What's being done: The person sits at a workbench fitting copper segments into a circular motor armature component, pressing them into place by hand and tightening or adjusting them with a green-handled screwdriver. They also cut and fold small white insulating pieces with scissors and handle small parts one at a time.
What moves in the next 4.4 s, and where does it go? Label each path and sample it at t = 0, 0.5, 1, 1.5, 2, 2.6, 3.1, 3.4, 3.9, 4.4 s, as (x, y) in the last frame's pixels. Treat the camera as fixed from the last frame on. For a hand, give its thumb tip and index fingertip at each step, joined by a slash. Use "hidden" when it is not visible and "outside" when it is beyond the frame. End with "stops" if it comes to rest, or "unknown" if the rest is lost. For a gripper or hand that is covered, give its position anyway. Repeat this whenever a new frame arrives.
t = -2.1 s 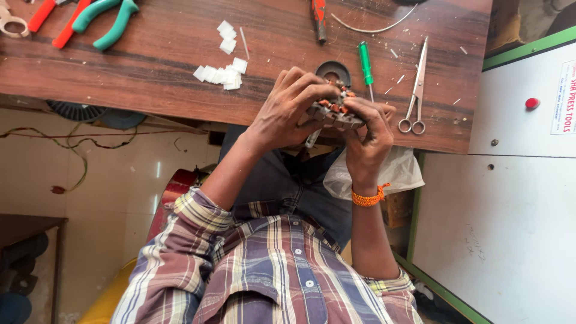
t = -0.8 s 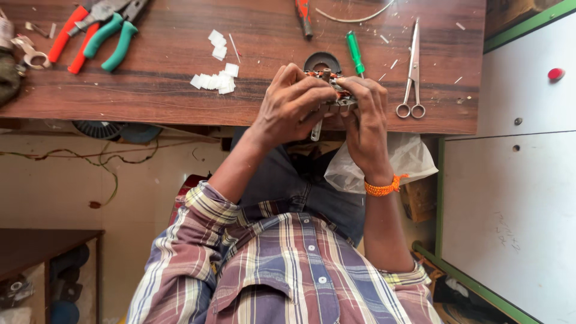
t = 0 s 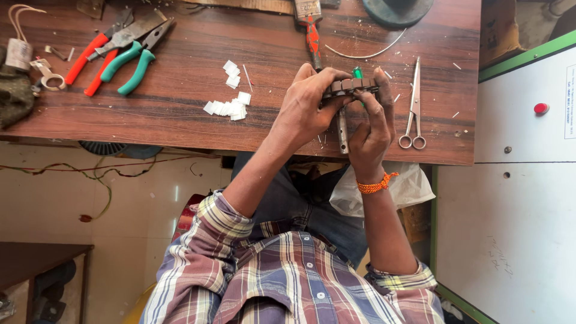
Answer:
circular motor armature with copper coils and shaft: (347, 87) (350, 111) (349, 119) (349, 118) (348, 120) (347, 120) (346, 122) (347, 122) (346, 124) (345, 127)
green-handled screwdriver: (358, 76) (358, 76) (378, 84) (448, 117) (418, 131) (385, 150) (381, 148) (398, 139) (417, 144) (412, 137)
left hand: (346, 99)/(346, 76) (351, 125)/(353, 99) (340, 140)/(350, 113) (343, 141)/(354, 122) (341, 143)/(343, 122) (340, 142)/(355, 116) (336, 143)/(353, 120) (336, 138)/(354, 119) (345, 144)/(353, 126) (348, 152)/(354, 132)
right hand: (369, 114)/(361, 90) (396, 105)/(393, 85) (383, 100)/(400, 56) (458, 130)/(467, 107) (408, 140)/(476, 114) (370, 150)/(390, 141) (366, 142)/(383, 134) (393, 141)/(409, 132) (402, 146)/(413, 135) (391, 145)/(404, 128)

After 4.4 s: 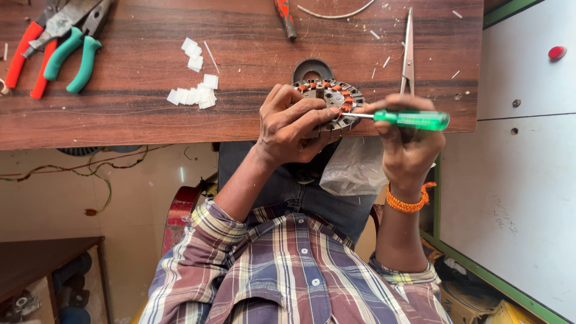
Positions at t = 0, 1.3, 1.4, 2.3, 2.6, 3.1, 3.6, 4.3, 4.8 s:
circular motor armature with copper coils and shaft: (326, 104) (324, 76) (327, 70) (326, 88) (327, 85) (333, 82) (327, 83) stops
green-handled screwdriver: (396, 118) (473, 123) (485, 122) (468, 145) (469, 147) (475, 131) (442, 90) (406, 90) (405, 84)
left hand: (333, 132)/(336, 110) (327, 90)/(326, 68) (327, 84)/(326, 59) (324, 109)/(333, 82) (330, 101)/(336, 84) (339, 101)/(342, 75) (334, 104)/(334, 79) (331, 106)/(338, 87) (323, 105)/(332, 88)
right hand: (378, 123)/(393, 100) (463, 115)/(469, 104) (476, 119)/(478, 109) (465, 143)/(464, 135) (466, 147)/(466, 139) (467, 133)/(464, 120) (430, 103)/(434, 93) (382, 102)/(392, 87) (381, 91)/(388, 83)

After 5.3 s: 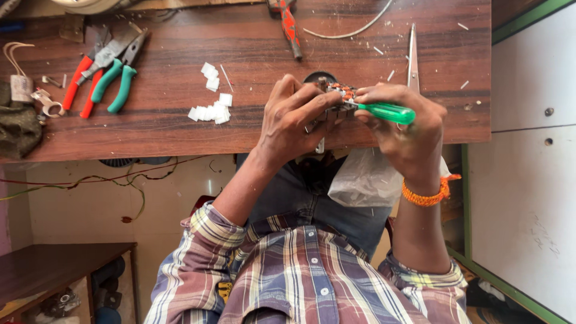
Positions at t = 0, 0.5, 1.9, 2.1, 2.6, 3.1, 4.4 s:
circular motor armature with copper coils and shaft: (328, 98) (330, 101) (326, 101) (329, 98) (309, 91) (310, 95) (306, 95)
green-handled screwdriver: (379, 110) (408, 127) (408, 131) (416, 135) (413, 134) (376, 134) (358, 133)
left hand: (333, 119)/(341, 92) (331, 121)/(340, 95) (317, 117)/(320, 83) (308, 108)/(313, 87) (293, 103)/(294, 82) (302, 109)/(303, 85) (311, 115)/(303, 89)
right hand: (360, 112)/(372, 101) (397, 129)/(404, 116) (409, 137)/(409, 118) (410, 140)/(419, 121) (407, 135)/(414, 120) (365, 135)/(376, 121) (331, 129)/(343, 113)

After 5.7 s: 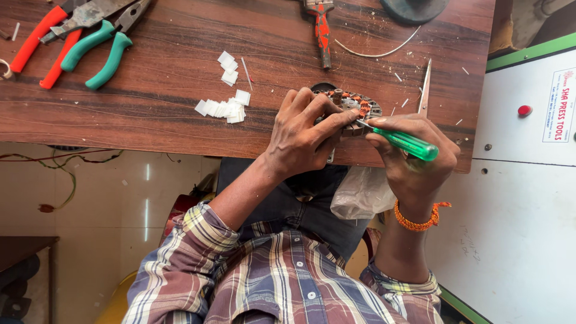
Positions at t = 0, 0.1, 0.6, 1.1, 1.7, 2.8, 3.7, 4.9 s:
green-handled screwdriver: (398, 140) (394, 139) (416, 133) (427, 162) (379, 164) (384, 146) (471, 177) (405, 159)
left hand: (335, 131)/(358, 109) (335, 132)/(358, 110) (337, 131)/(356, 107) (317, 132)/(328, 98) (333, 136)/(344, 112) (334, 135)/(327, 85) (337, 122)/(347, 102) (336, 132)/(354, 108)
right hand: (363, 132)/(380, 119) (363, 133)/(379, 120) (403, 129)/(408, 120) (422, 160)/(422, 148) (349, 151)/(365, 140) (349, 136)/(362, 123) (462, 176)/(462, 158) (391, 154)/(397, 141)

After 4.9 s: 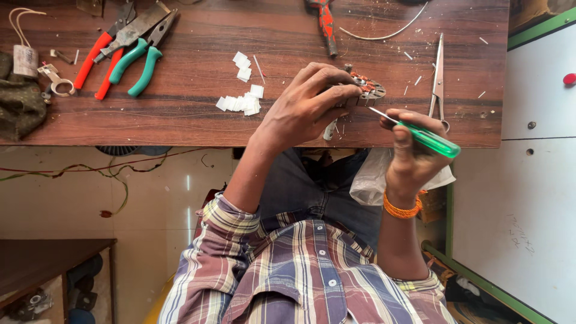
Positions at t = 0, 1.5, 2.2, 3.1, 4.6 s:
green-handled screwdriver: (416, 132) (443, 146) (463, 152) (441, 157) (353, 144)
left hand: (345, 113)/(358, 87) (346, 113)/(354, 71) (344, 109)/(351, 82) (338, 112)/(349, 78) (337, 108)/(355, 91)
right hand: (400, 129)/(408, 116) (439, 143)/(441, 130) (459, 146)/(453, 143) (437, 187)/(444, 145) (356, 119)/(341, 109)

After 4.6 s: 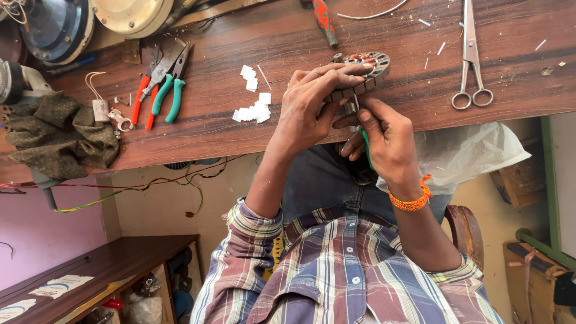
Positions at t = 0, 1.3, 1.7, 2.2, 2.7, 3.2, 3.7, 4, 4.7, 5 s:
circular motor armature with copper coils and shaft: (353, 77) (351, 80) (350, 85) (348, 66) (349, 62) (354, 64) (356, 65) (351, 66) (351, 75) (357, 66)
green-handled screwdriver: (364, 135) (441, 56) (434, 44) (425, 28) stops
small folded white insulating piece: hidden (356, 77) (356, 70) (508, 42) (367, 80) (370, 80) (371, 86) (367, 85) (369, 91) (369, 93)
left hand: (341, 101)/(354, 81) (352, 107)/(357, 64) (353, 107)/(336, 46) (357, 74)/(319, 15) (358, 74)/(325, 7) (351, 75)/(355, 44) (358, 74)/(354, 45) (333, 96)/(345, 71) (342, 87)/(321, 31) (354, 79)/(358, 56)
right hand: (363, 110)/(350, 100) (428, 47)/(428, 35) (368, 63)/(367, 51) (507, 46)/(510, 23) (372, 75)/(380, 74) (368, 73)/(381, 71) (372, 81)/(381, 80) (370, 81)/(378, 78) (367, 90)/(379, 90) (376, 85)/(385, 84)

